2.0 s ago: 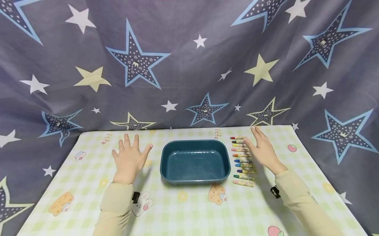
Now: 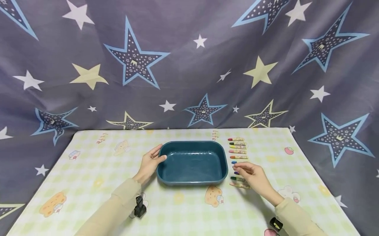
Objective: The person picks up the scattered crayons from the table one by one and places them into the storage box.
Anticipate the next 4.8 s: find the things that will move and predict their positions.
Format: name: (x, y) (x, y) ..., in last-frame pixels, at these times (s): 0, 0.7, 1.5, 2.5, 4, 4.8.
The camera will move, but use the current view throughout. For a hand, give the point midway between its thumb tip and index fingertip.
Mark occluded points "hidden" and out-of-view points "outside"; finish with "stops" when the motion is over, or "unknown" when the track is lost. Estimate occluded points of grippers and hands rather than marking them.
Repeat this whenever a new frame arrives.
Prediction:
red crayon: (236, 140) (236, 140) (236, 140) (234, 138) (211, 131) (187, 149)
right hand: (230, 165) (241, 139) (235, 136) (232, 138) (211, 131) (188, 148)

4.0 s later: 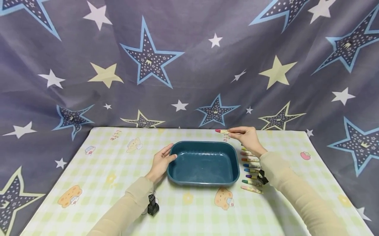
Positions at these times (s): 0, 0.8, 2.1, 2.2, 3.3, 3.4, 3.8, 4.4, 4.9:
red crayon: (224, 132) (199, 150) (200, 158) stops
right hand: (223, 132) (199, 149) (197, 154) (197, 153) (230, 133) (235, 131) (247, 136) (246, 143) (246, 144)

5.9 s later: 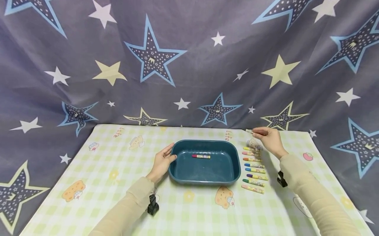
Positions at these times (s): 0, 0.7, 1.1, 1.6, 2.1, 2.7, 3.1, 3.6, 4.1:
dark green-black crayon: (249, 131) (217, 139) (204, 147) (200, 156) (201, 158) stops
right hand: (246, 132) (216, 139) (204, 147) (200, 155) (200, 157) (199, 155) (198, 152) (204, 147) (238, 135)

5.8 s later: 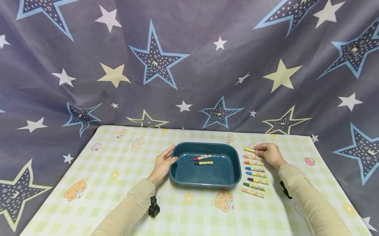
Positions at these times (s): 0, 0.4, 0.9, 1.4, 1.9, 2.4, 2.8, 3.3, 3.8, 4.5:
yellow crayon: (251, 150) (251, 141) (233, 137) (210, 146) (203, 156) (203, 158) stops
right hand: (248, 149) (249, 141) (230, 137) (208, 145) (201, 154) (201, 156) (201, 157) (201, 156) (199, 153) (219, 139)

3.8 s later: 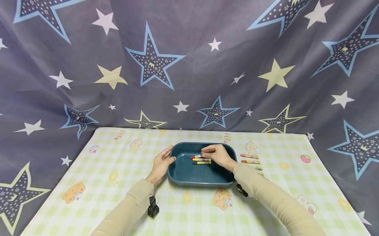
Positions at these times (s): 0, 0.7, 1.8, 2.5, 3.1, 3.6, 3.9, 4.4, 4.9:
pink crayon: (249, 156) (249, 156) (249, 156) (248, 154) (248, 152) (243, 139) (230, 140) (211, 147) (201, 156)
right hand: (197, 152) (216, 139) (246, 152) (244, 153) (245, 151) (240, 139) (226, 139) (209, 146) (199, 155)

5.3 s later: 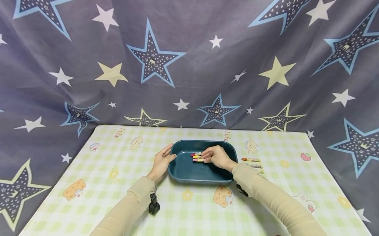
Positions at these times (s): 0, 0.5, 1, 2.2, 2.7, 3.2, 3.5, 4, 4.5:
pink crayon: (200, 160) (200, 161) (202, 169) stops
orange crayon: (250, 159) (250, 159) (250, 159) (250, 159) (250, 159) (249, 158) (249, 158) (252, 149) (235, 143)
right hand: (197, 158) (197, 159) (196, 158) (240, 144) (244, 154) (243, 157) (244, 156) (249, 148) (232, 141)

